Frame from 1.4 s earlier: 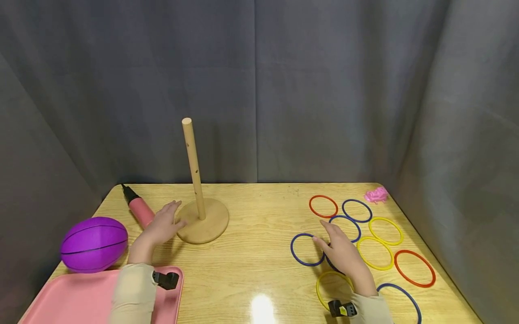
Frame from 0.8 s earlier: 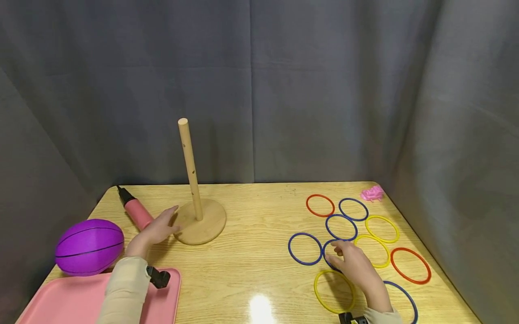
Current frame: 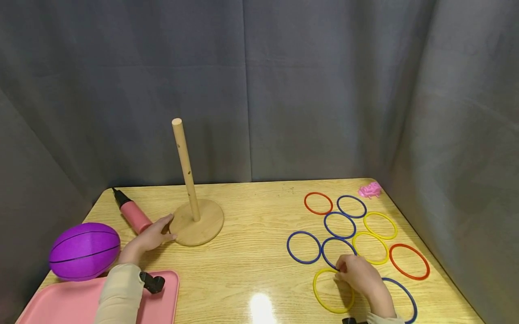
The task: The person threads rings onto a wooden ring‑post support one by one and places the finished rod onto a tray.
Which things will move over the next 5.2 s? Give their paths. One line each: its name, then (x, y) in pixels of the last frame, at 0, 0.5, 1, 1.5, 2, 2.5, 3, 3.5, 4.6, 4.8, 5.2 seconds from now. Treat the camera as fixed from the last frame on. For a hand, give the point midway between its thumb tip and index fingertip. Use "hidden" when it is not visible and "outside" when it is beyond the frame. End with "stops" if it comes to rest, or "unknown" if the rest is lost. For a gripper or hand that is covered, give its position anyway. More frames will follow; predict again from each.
wooden ring post with round base: (192, 194) (192, 194) (192, 194) (193, 195) (197, 198) (204, 203) (211, 209) (217, 214) (233, 229) (236, 230) (241, 233)
yellow plastic ring: (333, 291) (333, 294) (330, 290) (327, 286) (323, 285) (320, 285) (318, 285) (313, 278) (299, 255) (298, 256) (294, 254)
left hand: (182, 221) (183, 220) (184, 220) (185, 221) (188, 223) (192, 228) (198, 232) (202, 238) (214, 250) (216, 252) (221, 257)
right hand: (332, 267) (335, 271) (333, 267) (329, 263) (326, 262) (323, 261) (321, 262) (319, 255) (307, 233) stops

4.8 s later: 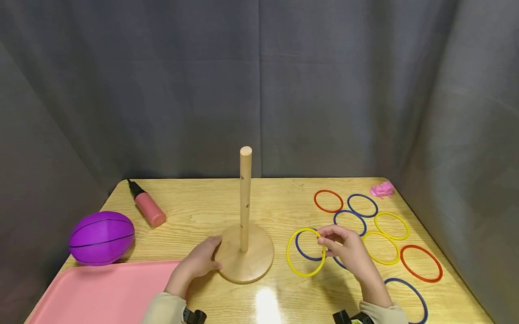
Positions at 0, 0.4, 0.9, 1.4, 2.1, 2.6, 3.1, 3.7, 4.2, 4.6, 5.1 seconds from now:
wooden ring post with round base: (245, 225) (250, 228) (255, 230) (256, 231) stops
yellow plastic ring: (307, 252) (303, 250) (294, 241) (283, 180) (268, 173) (266, 185) (258, 229) (257, 256) stops
left hand: (225, 246) (230, 250) (235, 254) (235, 254) (239, 255) (240, 258) unknown
right hand: (315, 231) (313, 229) (305, 221) (298, 172) (289, 167) (287, 179) (274, 217) (269, 237) (298, 219) (312, 225) (314, 228)

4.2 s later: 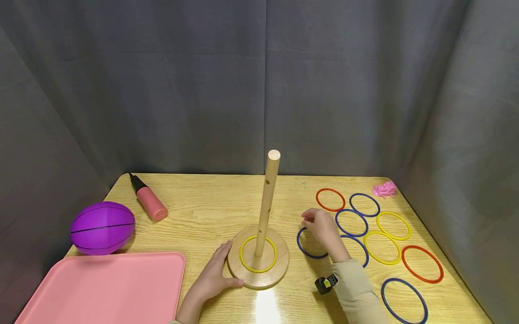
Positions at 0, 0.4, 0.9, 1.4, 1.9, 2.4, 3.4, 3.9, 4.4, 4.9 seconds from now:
blue plastic ring: (314, 242) (314, 242) (313, 243) (311, 224) (308, 201) (294, 190) (270, 199) (267, 229) (262, 251) (262, 253)
right hand: (301, 217) (314, 224) (316, 227) (319, 209) (318, 188) (309, 175) (289, 192) (283, 218) (274, 234) (277, 234)

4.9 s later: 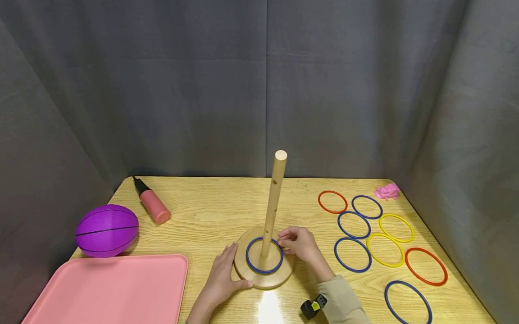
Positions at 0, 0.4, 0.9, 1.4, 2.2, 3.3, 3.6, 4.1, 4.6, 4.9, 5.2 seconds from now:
blue plastic ring: (353, 255) (353, 255) (353, 255) (353, 258) (335, 252) (292, 191) (286, 172) (281, 190) (275, 232) (273, 248) (271, 252)
right hand: (279, 236) (292, 231) (329, 227) (340, 237) (336, 232) (310, 182) (307, 169) (302, 188) (290, 222) (287, 233) (285, 237)

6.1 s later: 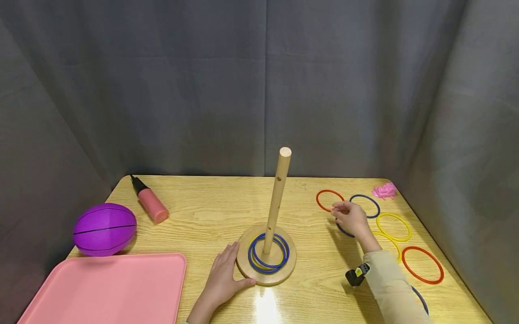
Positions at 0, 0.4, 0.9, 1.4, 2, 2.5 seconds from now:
blue plastic ring: (352, 224) (352, 224) (350, 227) (346, 226) (334, 199) (313, 174)
right hand: (329, 207) (344, 205) (351, 214) (352, 214) (341, 189) (322, 165)

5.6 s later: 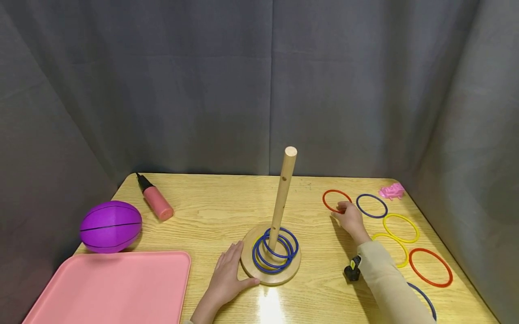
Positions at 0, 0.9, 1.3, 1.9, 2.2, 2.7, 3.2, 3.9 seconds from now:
red plastic ring: (337, 202) (330, 212) (328, 213) (326, 222) (327, 222) (327, 222) (318, 201) (302, 160)
right hand: (332, 207) (332, 207) (327, 211) (326, 211) (329, 212) (332, 209) (326, 191) (318, 158)

